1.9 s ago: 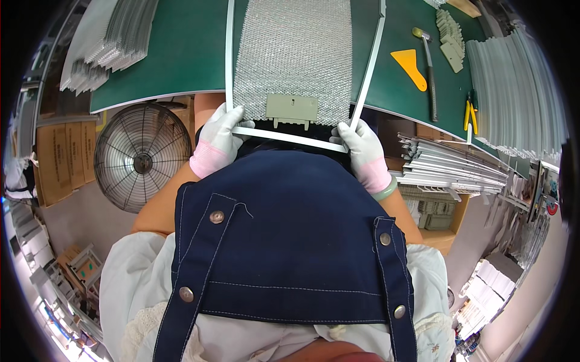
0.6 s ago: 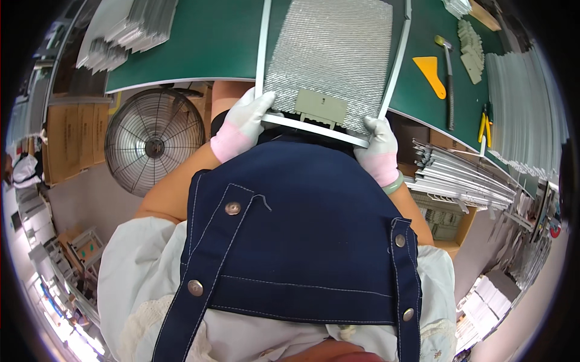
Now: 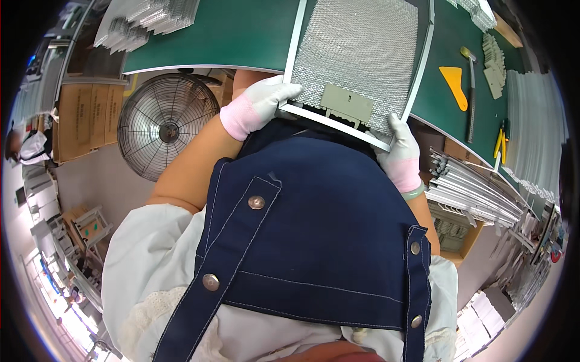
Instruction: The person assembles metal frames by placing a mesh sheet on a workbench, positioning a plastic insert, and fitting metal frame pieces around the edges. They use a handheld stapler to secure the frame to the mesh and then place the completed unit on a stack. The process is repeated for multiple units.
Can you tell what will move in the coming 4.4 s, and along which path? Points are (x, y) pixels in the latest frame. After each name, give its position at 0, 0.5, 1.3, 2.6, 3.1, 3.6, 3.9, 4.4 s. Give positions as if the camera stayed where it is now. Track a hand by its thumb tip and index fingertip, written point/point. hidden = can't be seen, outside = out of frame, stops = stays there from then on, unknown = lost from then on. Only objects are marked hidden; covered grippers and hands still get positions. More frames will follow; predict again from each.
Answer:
left hand: (299, 86)/(302, 94) (295, 84)/(305, 80) (309, 88)/(316, 89) (309, 102)/(324, 93) (301, 80)/(309, 82) (305, 84)/(312, 83) (307, 84)/(315, 82) (313, 96)/(321, 92)
right hand: (393, 115)/(387, 112) (387, 117)/(381, 111) (382, 124)/(380, 115) (394, 126)/(388, 126) (393, 120)/(386, 120) (393, 117)/(386, 115) (391, 122)/(387, 114) (389, 119)/(384, 104)

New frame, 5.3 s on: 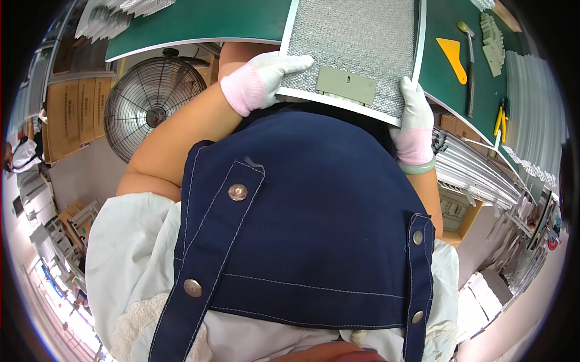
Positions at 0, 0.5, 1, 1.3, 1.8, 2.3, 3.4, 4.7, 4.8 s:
metal-framed mesh filter panel: (355, 38) (349, 38) (345, 33) (343, 17) outside outside (388, 95) (355, 99) (351, 96)
left hand: (307, 59)/(317, 62) (291, 46)/(300, 48) (289, 34)/(296, 39) outside unknown
right hand: (406, 79)/(396, 71) (394, 85)/(384, 73) (388, 92)/(377, 85) (387, 97)/(378, 81) (416, 98)/(412, 64) (444, 109)/(438, 67) (485, 134)/(476, 119) (428, 50)/(445, 61) (427, 48)/(441, 58)

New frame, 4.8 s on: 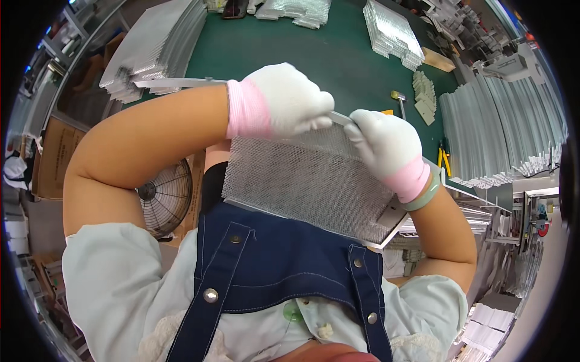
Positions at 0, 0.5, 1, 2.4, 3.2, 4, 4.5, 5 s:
metal-framed mesh filter panel: (305, 170) (313, 154) (367, 49) (366, 79) (347, 56) (343, 49) (340, 45) (326, 118)
left hand: (321, 125)/(307, 109) (281, 124)/(281, 92) (312, 46)/(322, 44) (279, 120)/(279, 111) outside outside outside (317, 56)/(317, 55)
right hand: (349, 129)/(361, 132) (366, 129)/(370, 134) (434, 84)/(423, 81) (339, 144)/(339, 131) (358, 120)/(362, 101) (417, 42)/(444, 20) (417, 28)/(432, 19) (386, 84)/(380, 63)

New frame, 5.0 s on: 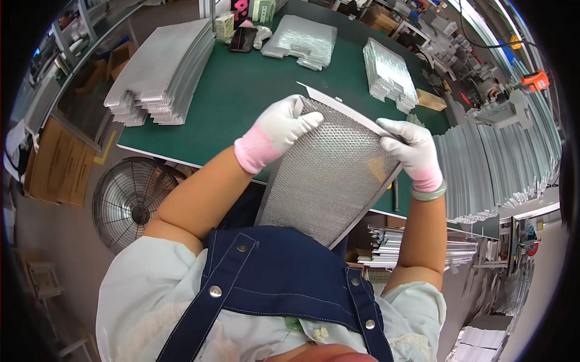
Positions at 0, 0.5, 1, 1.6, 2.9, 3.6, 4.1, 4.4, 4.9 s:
metal-framed mesh filter panel: (326, 174) (331, 166) (330, 167) (327, 168) (315, 178) (341, 105) (353, 103) stops
small hammer with black handle: (396, 192) (396, 192) (396, 192) (396, 192) (396, 192) (396, 192) (400, 164) (440, 158) (447, 156)
left hand: (324, 114)/(323, 111) (321, 104)/(312, 83) (328, 113)/(324, 86) (318, 119)/(318, 93) (315, 127)/(311, 98) (387, 183)/(401, 141) (380, 174)/(383, 146) (381, 173)/(381, 150) (383, 175)/(380, 151)
right hand: (383, 143)/(380, 122) (382, 142)/(380, 125) (387, 144)/(385, 128) (382, 146)/(379, 128) (343, 131)/(349, 116) (365, 178)/(370, 166) (394, 164)/(397, 166) (440, 167)/(442, 146) (443, 176)/(441, 153)

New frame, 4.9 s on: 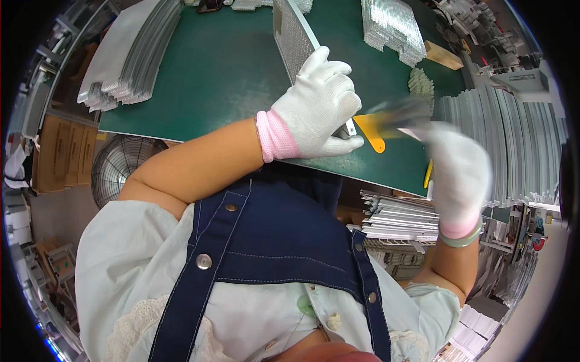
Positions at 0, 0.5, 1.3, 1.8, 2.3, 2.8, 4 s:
metal-framed mesh filter panel: (299, 52) (313, 47) (314, 48) (319, 63) (318, 61) (319, 61) (271, 118)
small hammer with black handle: (424, 134) (414, 110) (405, 160) stops
orange and gray power fastening tool: (526, 80) (526, 80) hidden (525, 114) (514, 103) (469, 75) (502, 109)
left hand: (351, 142)/(346, 111) (359, 147)/(351, 123) (383, 153)/(362, 122) (395, 138)/(384, 124) (394, 138)/(382, 125) (395, 138)/(386, 122) (250, 63)/(239, 56)
right hand: (435, 153)/(430, 121) (401, 126)/(404, 109) unknown

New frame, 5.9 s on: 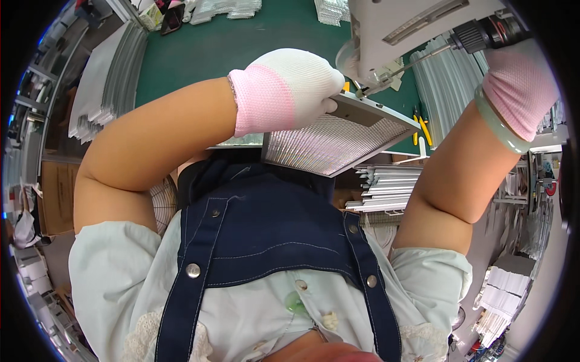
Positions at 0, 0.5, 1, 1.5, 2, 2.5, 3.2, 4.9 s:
metal-framed mesh filter panel: (333, 138) (333, 139) (332, 139) (325, 133) (474, 49) hidden hidden hidden
orange and gray power fastening tool: hidden (403, 30) (410, 35) (419, 3) hidden hidden hidden hidden
left hand: (321, 105)/(314, 94) (327, 107)/(325, 92) (331, 108)/(319, 98) (296, 100)/(302, 90) (367, 198)/(402, 106) (262, 147)/(265, 120) (269, 139)/(271, 120) (226, 138)/(210, 124)

